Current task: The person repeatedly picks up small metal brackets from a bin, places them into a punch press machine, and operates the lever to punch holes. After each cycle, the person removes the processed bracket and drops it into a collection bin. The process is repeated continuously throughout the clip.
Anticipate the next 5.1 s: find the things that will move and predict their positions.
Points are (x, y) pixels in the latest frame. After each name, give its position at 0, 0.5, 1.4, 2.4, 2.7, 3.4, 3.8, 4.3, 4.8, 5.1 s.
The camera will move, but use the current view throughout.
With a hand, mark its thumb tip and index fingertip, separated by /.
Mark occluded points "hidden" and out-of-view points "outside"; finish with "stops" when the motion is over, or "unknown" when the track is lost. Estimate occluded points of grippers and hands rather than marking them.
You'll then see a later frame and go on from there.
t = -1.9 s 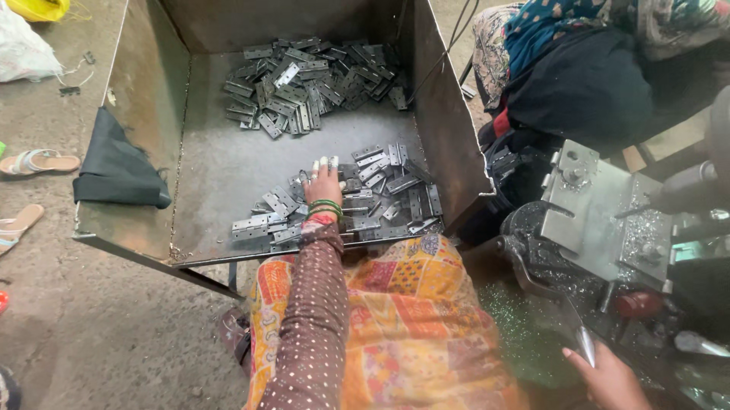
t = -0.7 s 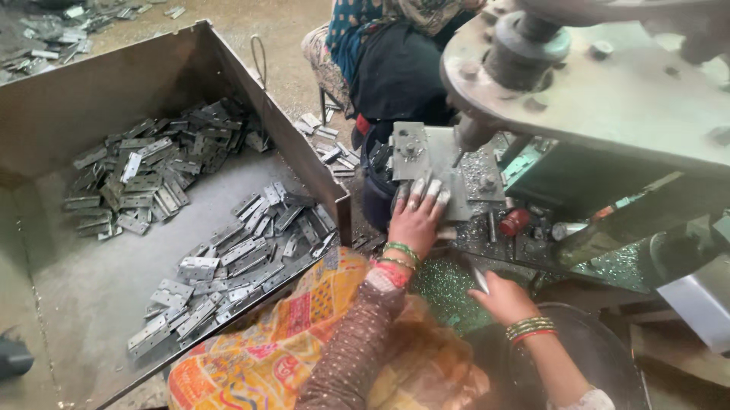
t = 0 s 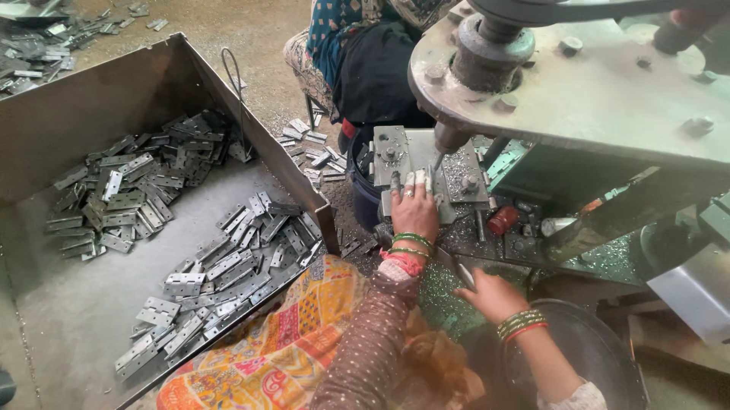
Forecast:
small steel hinge bracket: (425, 182) (421, 169) (426, 181) (434, 205) (436, 191) (425, 165) (427, 165) (427, 156) (420, 138) hidden
left hand: (430, 200)/(426, 191) (428, 189)/(424, 186) (432, 210)/(431, 193) (442, 221)/(432, 195) (443, 211)/(434, 191) (430, 183)/(428, 177) (431, 197)/(428, 194) (430, 188)/(427, 185) (415, 181)/(419, 164) (385, 208)/(372, 190)
right hand: (458, 292)/(477, 285) (461, 302)/(478, 300) (462, 299)/(480, 294) (459, 295)/(479, 287) (460, 290)/(478, 281) (464, 299)/(480, 295) (462, 302)/(480, 295) (460, 304)/(476, 303) (463, 297)/(483, 291) (466, 291)/(485, 285)

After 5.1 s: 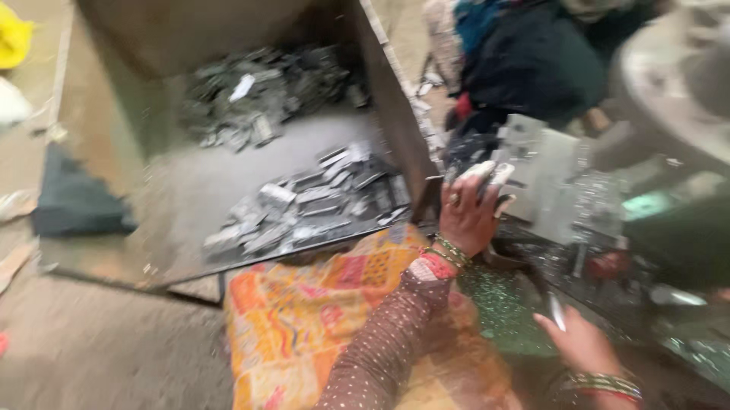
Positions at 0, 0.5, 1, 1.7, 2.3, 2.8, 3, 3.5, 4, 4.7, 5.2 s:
small steel hinge bracket: hidden hidden (297, 186) (289, 195) (482, 172) (549, 219) (549, 195) (549, 185) (553, 171) (546, 225) (530, 188)
left hand: (496, 202)/(492, 179) (327, 187)/(315, 166) (309, 185)/(298, 176) (319, 203)/(301, 190) (475, 194)/(496, 174) (559, 243)/(552, 210) (557, 219)/(547, 198) (559, 206)/(543, 199) (546, 199)/(542, 194) (544, 252)/(554, 228) (546, 218)/(545, 197)
right hand: (538, 317)/(560, 320) (545, 320)/(565, 317) (544, 317)/(567, 321) (543, 317)/(569, 322) (536, 316)/(558, 324) (533, 316)/(561, 318) (534, 316)/(560, 318) (527, 324)/(548, 324) (527, 328)/(547, 328) (534, 320)/(559, 321) (534, 321)/(559, 321)

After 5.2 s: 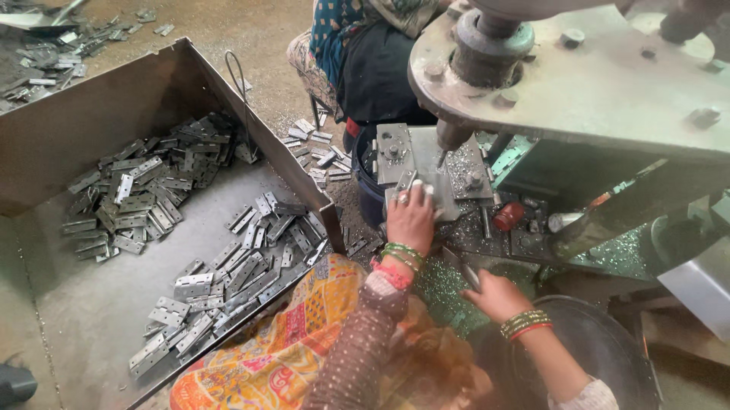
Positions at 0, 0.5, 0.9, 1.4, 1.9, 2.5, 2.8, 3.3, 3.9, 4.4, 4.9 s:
small steel hinge bracket: (407, 182) (429, 186) (428, 176) (427, 163) (421, 154) hidden hidden hidden hidden hidden hidden
small steel hinge bracket: hidden hidden hidden hidden hidden hidden (261, 266) (296, 220) (427, 207) (431, 173) (427, 165)
left hand: (429, 203)/(422, 185) (439, 203)/(432, 187) (437, 191)/(430, 188) (431, 198)/(428, 195) (426, 187)/(423, 175) (292, 243)/(283, 232) (269, 275)/(272, 262) (294, 233)/(283, 219) (433, 229)/(427, 209) (434, 193)/(429, 176) (436, 189)/(431, 188)
right hand: (462, 292)/(482, 284) (464, 295)/(484, 287) (462, 299)/(479, 291) (465, 303)/(484, 298) (465, 296)/(484, 294) (472, 288)/(495, 286) (472, 287)/(492, 280) (468, 288)/(491, 286) (466, 297)/(488, 287) (463, 305)/(480, 305) (462, 303)/(479, 303)

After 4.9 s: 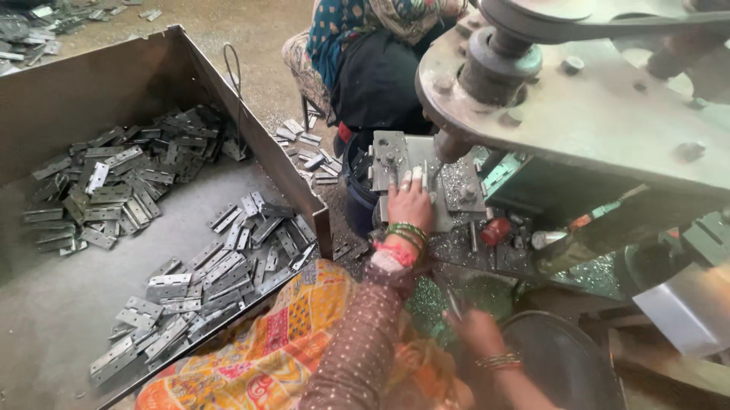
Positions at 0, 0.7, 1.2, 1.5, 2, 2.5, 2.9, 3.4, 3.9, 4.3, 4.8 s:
metal press lever: (446, 292) (454, 277) (455, 281) (450, 289) (450, 276) (452, 274) (453, 277) (456, 275) (455, 282) (452, 279) (459, 279)
small steel hinge bracket: (421, 173) (423, 165) (422, 164) (424, 162) (450, 222) (420, 192) (426, 189) (425, 171) (425, 163) (423, 161) (421, 154)
left hand: (428, 197)/(423, 196) (425, 196)/(422, 191) (426, 194)/(423, 191) (428, 196)/(426, 194) (444, 236)/(443, 221) (426, 207)/(410, 184) (432, 213)/(428, 199) (428, 192)/(427, 190) (428, 193)/(428, 191) (425, 190)/(424, 190) (418, 192)/(420, 181)
right hand: (445, 311)/(461, 312) (455, 308)/(472, 303) (454, 308)/(473, 305) (448, 310)/(464, 310) (449, 298)/(468, 293) (450, 300)/(469, 296) (454, 301)/(472, 297) (455, 304)/(473, 299) (454, 309)/(472, 304) (453, 305)/(472, 298) (459, 307)/(477, 299)

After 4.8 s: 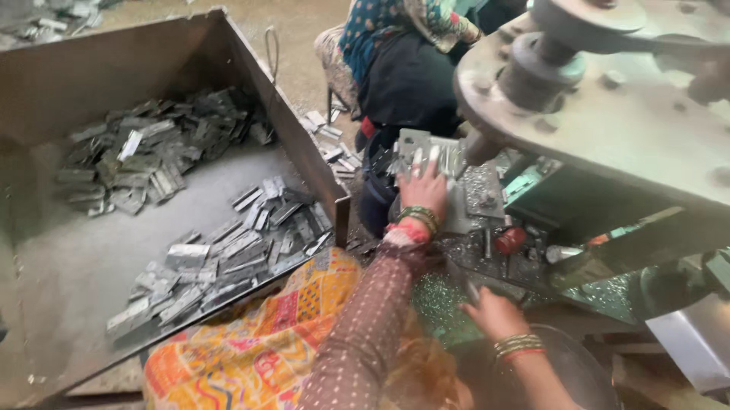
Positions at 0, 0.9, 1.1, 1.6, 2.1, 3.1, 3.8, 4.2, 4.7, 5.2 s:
small steel hinge bracket: hidden (232, 237) (230, 230) (242, 221) (437, 192) (445, 183) (447, 160) (445, 183) (449, 195) (445, 204)
left hand: (436, 193)/(438, 183) (234, 238)/(236, 229) (235, 235)/(238, 232) (242, 234)/(233, 220) (440, 200)/(425, 183) (449, 205)/(445, 193) (448, 192)/(445, 187) (444, 213)/(445, 202) (450, 209)/(448, 199) (445, 225)/(440, 208)
right hand: (464, 312)/(483, 306) (471, 302)/(493, 303) (471, 300)/(492, 300) (470, 301)/(488, 297) (465, 301)/(486, 298) (454, 315)/(470, 313) (459, 312)/(474, 308) (461, 308)/(479, 302) stops

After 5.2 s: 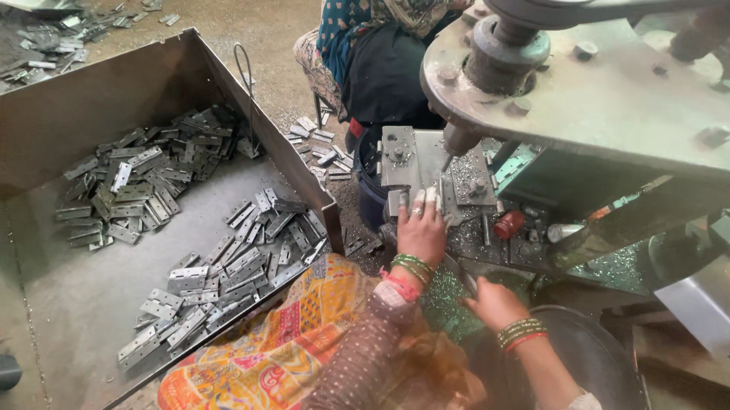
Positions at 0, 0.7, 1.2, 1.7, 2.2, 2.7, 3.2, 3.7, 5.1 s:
metal press lever: (464, 277) (465, 276) (465, 274) (463, 286) (471, 277) (473, 272) (477, 272) (471, 275) (465, 292)
small steel hinge bracket: (436, 197) (433, 182) (433, 161) (434, 153) (414, 131) hidden hidden hidden hidden
small steel hinge bracket: hidden hidden hidden hidden hidden (247, 258) (247, 247) (400, 175) (438, 181)
left hand: (438, 218)/(431, 201) (435, 203)/(432, 191) (438, 188)/(434, 183) (438, 184)/(436, 181) (424, 181)/(422, 168) (270, 263)/(256, 250) (254, 249)/(255, 246) (417, 188)/(400, 169) (443, 203)/(437, 193)
right hand: (462, 300)/(481, 290) (464, 303)/(479, 294) (468, 298)/(483, 291) (462, 305)/(479, 298) (468, 298)/(489, 293) (473, 298)/(493, 297) (474, 297)/(494, 296) (468, 298)/(487, 294) (464, 313)/(480, 306)

